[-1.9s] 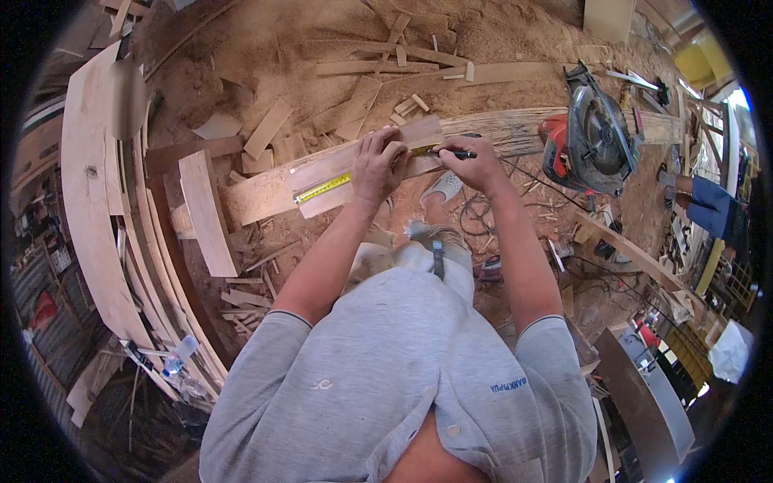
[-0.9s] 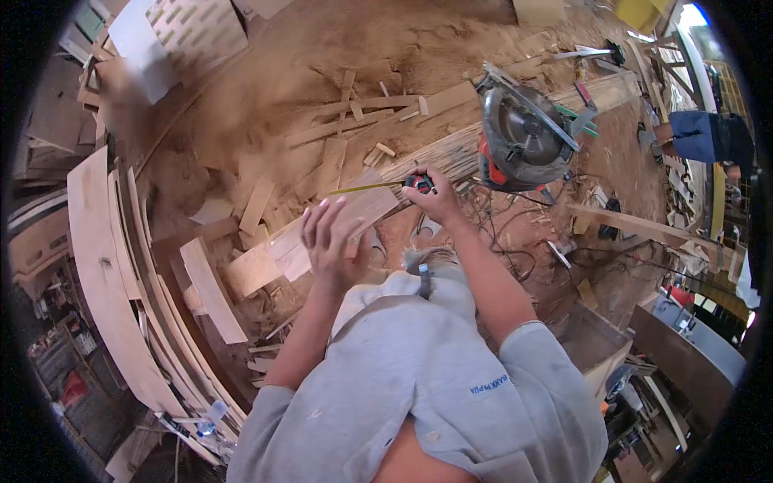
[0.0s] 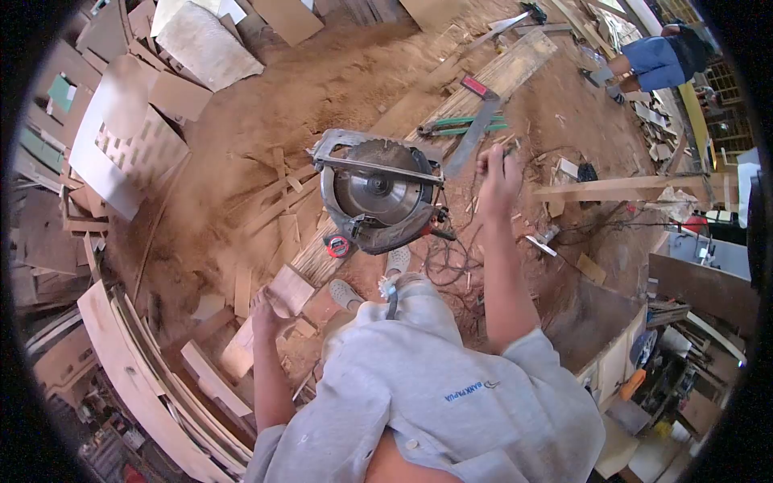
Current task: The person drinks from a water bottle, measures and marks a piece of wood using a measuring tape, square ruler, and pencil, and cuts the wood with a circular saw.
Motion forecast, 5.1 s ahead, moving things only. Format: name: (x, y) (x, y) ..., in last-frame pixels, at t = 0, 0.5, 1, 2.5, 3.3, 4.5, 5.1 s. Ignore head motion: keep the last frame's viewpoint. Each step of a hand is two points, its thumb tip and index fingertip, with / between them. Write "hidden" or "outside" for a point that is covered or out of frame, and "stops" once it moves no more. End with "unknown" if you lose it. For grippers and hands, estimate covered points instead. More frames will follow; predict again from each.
metal square ruler with red handle: (479, 118) (486, 107) (315, 221) (276, 297) (277, 297) (271, 278) (512, 123)
short wooden board: (275, 304) (274, 311) (269, 314) (268, 318) (268, 318) (268, 318) (274, 312)
dark green pencil: (508, 150) hidden hidden (335, 294) (307, 310) (315, 329) (511, 178)
left hand: (296, 320)/(264, 289) (294, 319)/(264, 289) (250, 302)/(239, 294) (261, 292)/(248, 285) (261, 292)/(248, 286) (255, 294)/(239, 286) (297, 316)/(264, 284)
right hand: (485, 154)/(477, 160) (469, 136)/(484, 144) (351, 295)/(361, 287) (313, 292)/(313, 280) (296, 311)/(298, 305) (302, 322)/(304, 317) (490, 167)/(508, 170)

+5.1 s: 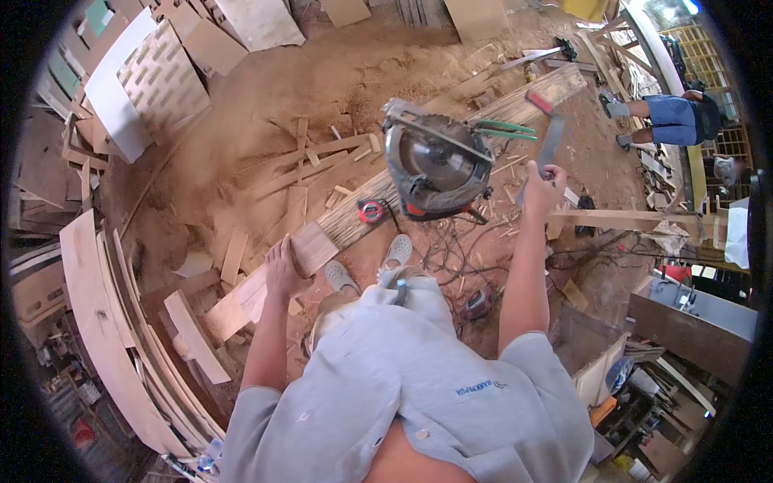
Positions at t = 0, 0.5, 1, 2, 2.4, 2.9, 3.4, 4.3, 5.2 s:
red and black tape measure: (371, 211) (371, 211) (371, 211) (371, 211) (388, 190) (394, 196) stops
metal square ruler with red handle: (551, 133) (525, 121) stops
orange circular saw: (435, 163) (435, 163) (435, 163) (435, 163) (435, 163) (435, 163) (439, 160) (342, 293) (342, 293)
left hand: (312, 276)/(286, 236) (313, 270)/(294, 229) (318, 269)/(294, 225) (285, 290)/(263, 257) (286, 291)/(265, 259) (285, 290)/(265, 258) (288, 290)/(266, 258) (272, 265)/(261, 263) (270, 263)/(263, 267)
right hand: (531, 163)/(544, 169) (508, 129)/(520, 134) (496, 109)/(510, 111) (372, 249)/(365, 228) (375, 205)/(371, 187) (386, 244)/(391, 221) (427, 212)/(426, 183) (393, 298)/(383, 287) (389, 268)/(370, 287)

